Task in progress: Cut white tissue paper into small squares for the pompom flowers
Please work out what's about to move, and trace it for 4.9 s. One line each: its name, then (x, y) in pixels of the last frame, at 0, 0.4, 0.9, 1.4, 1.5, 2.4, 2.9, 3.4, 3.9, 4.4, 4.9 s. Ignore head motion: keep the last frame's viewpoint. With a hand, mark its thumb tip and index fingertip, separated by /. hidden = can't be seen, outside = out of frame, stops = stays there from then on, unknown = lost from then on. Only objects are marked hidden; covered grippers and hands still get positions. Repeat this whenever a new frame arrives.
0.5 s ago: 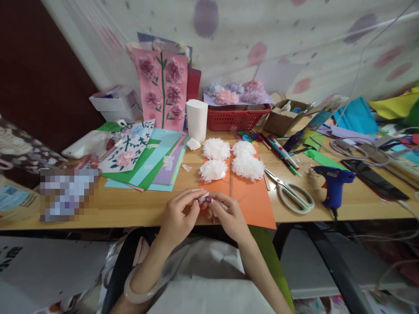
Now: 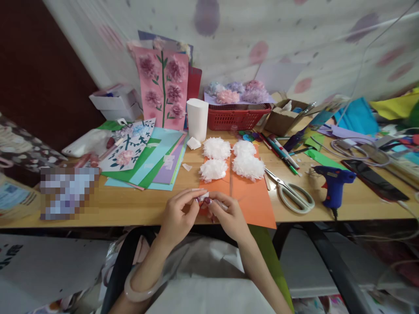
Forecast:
left hand: (195, 199)/(207, 194) (195, 199)/(208, 195) (195, 192)/(203, 188) (163, 160)/(165, 159) (162, 150)/(161, 148) (201, 195)/(205, 182) (194, 188)/(190, 179) (197, 195)/(199, 199) (197, 200)/(193, 206) (202, 203)/(195, 206) (196, 195)/(193, 190)
right hand: (205, 199)/(201, 203) (205, 198)/(201, 204) (205, 197)/(202, 204) (204, 195)/(203, 206) (204, 195)/(204, 207) (204, 198)/(201, 201) (210, 193)/(214, 203) (207, 196)/(211, 203) (205, 199)/(204, 207) (204, 200)/(202, 209) (205, 198)/(202, 205)

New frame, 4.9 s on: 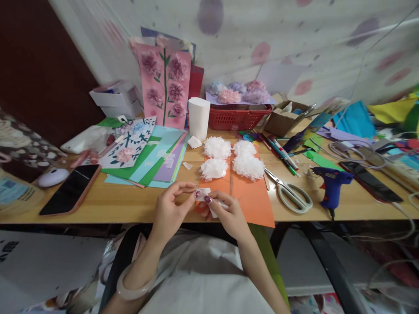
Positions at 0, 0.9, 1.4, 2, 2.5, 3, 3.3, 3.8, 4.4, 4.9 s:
thin white tissue square: hidden hidden hidden hidden hidden hidden hidden (188, 187) (197, 190) (194, 200)
left hand: (197, 193)/(194, 189) (198, 192)/(198, 187) (181, 182)/(179, 178) (201, 197)/(207, 194) (198, 195)/(204, 195) (198, 194)/(204, 193) (197, 193)/(202, 192) (183, 183)/(184, 184) (193, 191)/(195, 188) (188, 194)/(187, 198)
right hand: (206, 196)/(203, 204) (205, 196)/(206, 205) (206, 194)/(206, 203) (207, 197)/(203, 201) (205, 196)/(201, 201) (205, 196)/(202, 202) (205, 197)/(204, 202) (206, 197)/(206, 203) (208, 196)/(202, 197) (212, 190)/(212, 189)

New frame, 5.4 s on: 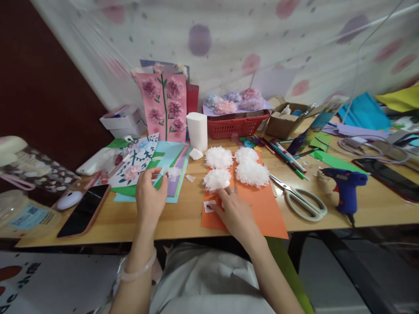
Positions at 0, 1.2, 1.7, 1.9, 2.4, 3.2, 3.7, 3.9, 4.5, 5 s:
small stack of white tissue squares: (209, 206) (218, 213) (217, 213) (217, 213) (217, 213) (218, 209) (218, 209) (219, 209) (216, 209) (221, 208)
left hand: (164, 176)/(162, 172) (216, 217)/(212, 225) (217, 219)/(209, 219) (212, 211)/(206, 201) (210, 215)/(214, 214) (196, 203)/(204, 201) (203, 208)/(207, 206) (208, 214)/(211, 198) (194, 202)/(195, 204) (216, 219)/(224, 213)
right hand: (214, 203)/(216, 202) (224, 211)/(224, 224) (222, 214)/(221, 224) (221, 213)/(221, 223) (222, 215)/(220, 224) (225, 212)/(223, 222) (224, 213)/(221, 223) (223, 215)/(218, 223) (224, 214)/(223, 224) (228, 211)/(217, 222)

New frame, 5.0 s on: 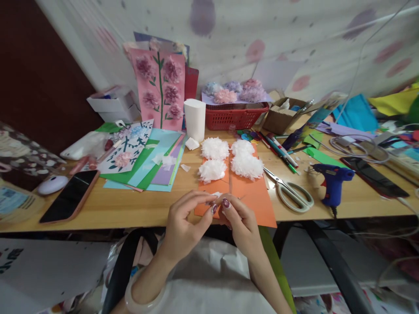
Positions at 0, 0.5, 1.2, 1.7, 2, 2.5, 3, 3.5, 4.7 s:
small stack of white tissue squares: (217, 196) (216, 200) (215, 198) (214, 200) (213, 199) (214, 199) (212, 193) (210, 193) (227, 196)
left hand: (210, 207)/(219, 201) (210, 205)/(212, 207) (207, 204)/(215, 202) (208, 204)/(215, 202) (206, 205)/(213, 202) (206, 204)/(213, 201) (184, 182)/(185, 183) (208, 195)/(205, 191) (220, 199)/(222, 204)
right hand: (223, 200)/(212, 210) (220, 204)/(213, 213) (218, 204)/(212, 211) (217, 206)/(211, 212) (216, 206)/(209, 212) (216, 204)/(212, 209) (219, 203)/(218, 210) (217, 202)/(208, 201) (230, 178)/(220, 180)

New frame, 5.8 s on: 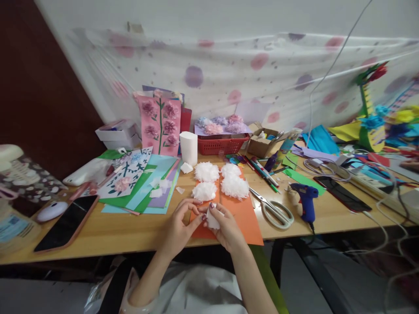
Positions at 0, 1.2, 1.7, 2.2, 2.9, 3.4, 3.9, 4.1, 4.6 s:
small stack of white tissue squares: (211, 218) (200, 212) (199, 215) (199, 220) (203, 217) (201, 220) (202, 219) (200, 218) (194, 217)
left hand: (201, 214)/(198, 218) (198, 213)/(194, 216) (197, 217)/(190, 221) (196, 216)/(193, 219) (198, 220)/(200, 222) (199, 223)/(196, 228) (200, 224)/(197, 226) (201, 223)/(199, 215) (187, 208)/(186, 212)
right hand: (209, 204)/(206, 209) (210, 207)/(210, 209) (213, 214)/(211, 215) (202, 216)/(208, 222) (206, 212)/(205, 223) (202, 221)/(204, 224) (203, 222)/(205, 224) (203, 220)/(203, 223) (200, 219)/(199, 224)

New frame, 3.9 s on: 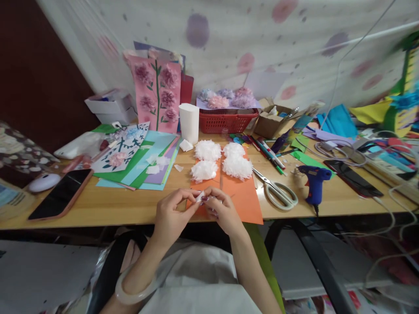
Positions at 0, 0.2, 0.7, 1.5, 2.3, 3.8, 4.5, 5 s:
small stack of white tissue squares: (200, 196) (199, 196) (193, 194) (193, 196) (199, 191) (197, 193) (196, 192) (196, 189)
left hand: (199, 201)/(195, 203) (199, 200)/(198, 192) (185, 185)/(185, 189) (183, 183)/(182, 184) (192, 196)/(194, 187) (190, 193)/(191, 184) (194, 192)/(191, 182) (197, 196)/(198, 191)
right hand: (202, 199)/(204, 201) (201, 197)/(201, 200) (198, 196)/(198, 201) (198, 197)/(201, 203) (201, 193)/(201, 201) (199, 195)/(202, 201) (202, 190)/(199, 200) (203, 192)/(202, 200)

